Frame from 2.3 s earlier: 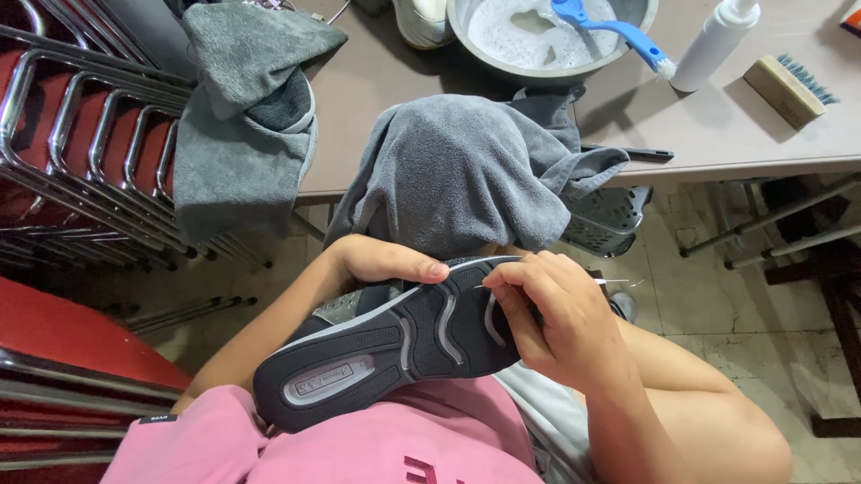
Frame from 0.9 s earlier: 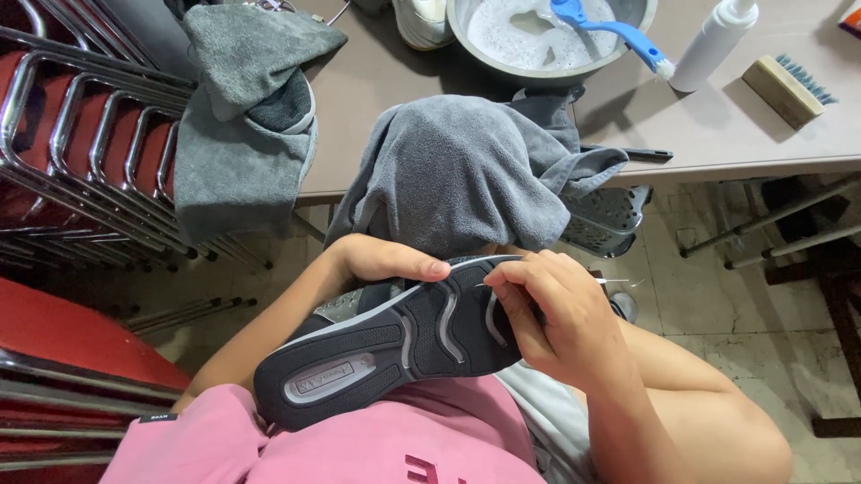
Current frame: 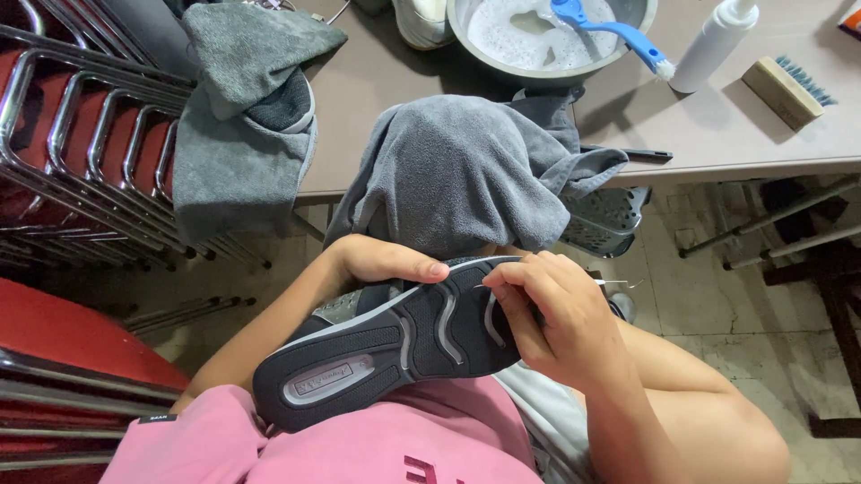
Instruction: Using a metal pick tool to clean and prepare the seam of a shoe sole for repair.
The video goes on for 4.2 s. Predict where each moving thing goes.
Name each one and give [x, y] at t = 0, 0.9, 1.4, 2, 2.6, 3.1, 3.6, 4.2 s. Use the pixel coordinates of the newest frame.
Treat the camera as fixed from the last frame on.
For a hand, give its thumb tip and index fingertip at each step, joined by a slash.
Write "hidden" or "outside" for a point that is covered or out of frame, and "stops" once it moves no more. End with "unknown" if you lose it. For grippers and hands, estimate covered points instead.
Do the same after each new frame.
black and grey sneaker: [397, 343] [397, 342] [398, 341] [397, 342] [398, 343] [400, 340] [438, 316] [560, 330]
double-ended metal pick: [601, 282] [601, 280] [602, 280] [601, 281] [602, 281] [606, 277] [681, 258] outside
left hand: [427, 273]/[451, 277] [429, 277]/[452, 275] [430, 272]/[452, 272] [428, 275]/[451, 278] [429, 279]/[451, 280] [432, 278]/[454, 274] [494, 255]/[533, 266] [605, 235]/[616, 279]
right hand: [501, 287]/[486, 284] [501, 287]/[489, 284] [502, 284]/[489, 284] [500, 285]/[488, 283] [499, 283]/[489, 284] [502, 281]/[492, 279] [564, 272]/[559, 260] [709, 229]/[697, 209]

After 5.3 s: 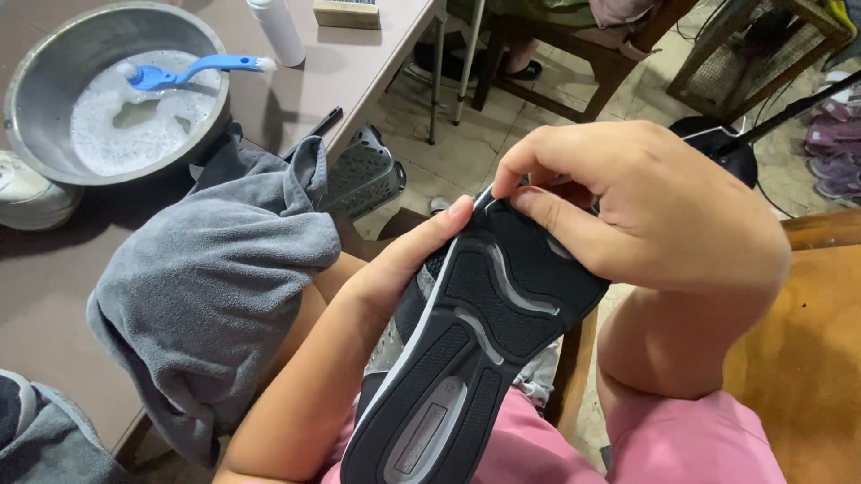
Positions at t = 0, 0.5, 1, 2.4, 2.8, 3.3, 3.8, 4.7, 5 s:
black and grey sneaker: [460, 339] [482, 352] [484, 354] [249, 407] [240, 418] [229, 428] [225, 443] [226, 455] [226, 457]
double-ended metal pick: [690, 137] [773, 196] [785, 213] [377, 273] [300, 279] [300, 274] [275, 281] [261, 285] [262, 283]
left hand: [454, 204]/[492, 236] [503, 215]/[525, 251] [507, 219]/[526, 266] [248, 288]/[300, 305] [231, 296]/[289, 319] [210, 309]/[279, 323] [192, 324]/[268, 329] [188, 340]/[260, 344] [185, 340]/[259, 335]
right hand: [527, 204]/[508, 189] [577, 232]/[561, 218] [592, 242]/[579, 226] [295, 305]/[276, 306] [232, 339]/[208, 337] [245, 333]/[219, 336] [225, 348]/[192, 353] [213, 360]/[183, 364] [216, 354]/[185, 360]

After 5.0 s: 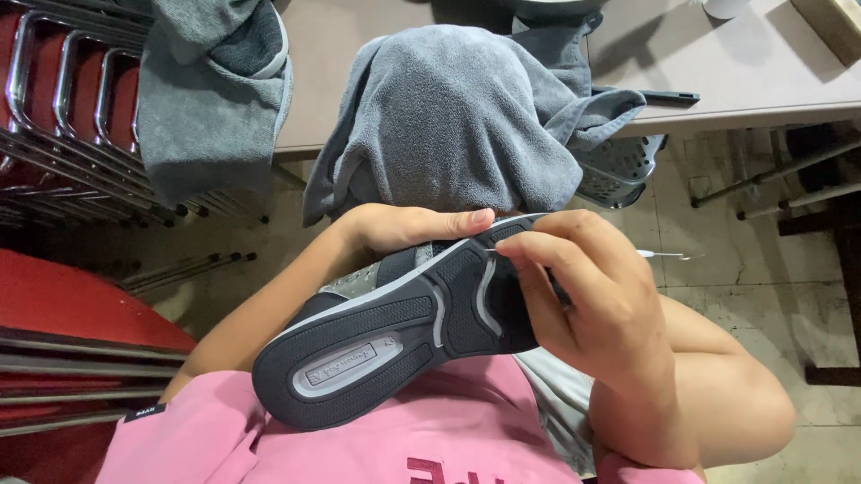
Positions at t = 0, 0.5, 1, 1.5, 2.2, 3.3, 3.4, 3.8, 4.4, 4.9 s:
double-ended metal pick: [644, 254] [645, 252] [633, 254] [627, 250] [616, 254] [617, 246] [617, 246] [628, 243] [615, 248] [612, 246]
right hand: [519, 259]/[507, 245] [522, 274]/[504, 261] [513, 276]/[495, 260] [509, 272]/[494, 260] [497, 272]/[481, 259] [498, 277]/[479, 264] [498, 277]/[479, 264] [500, 269]/[485, 256] [498, 278]/[479, 265] [497, 278]/[480, 263]

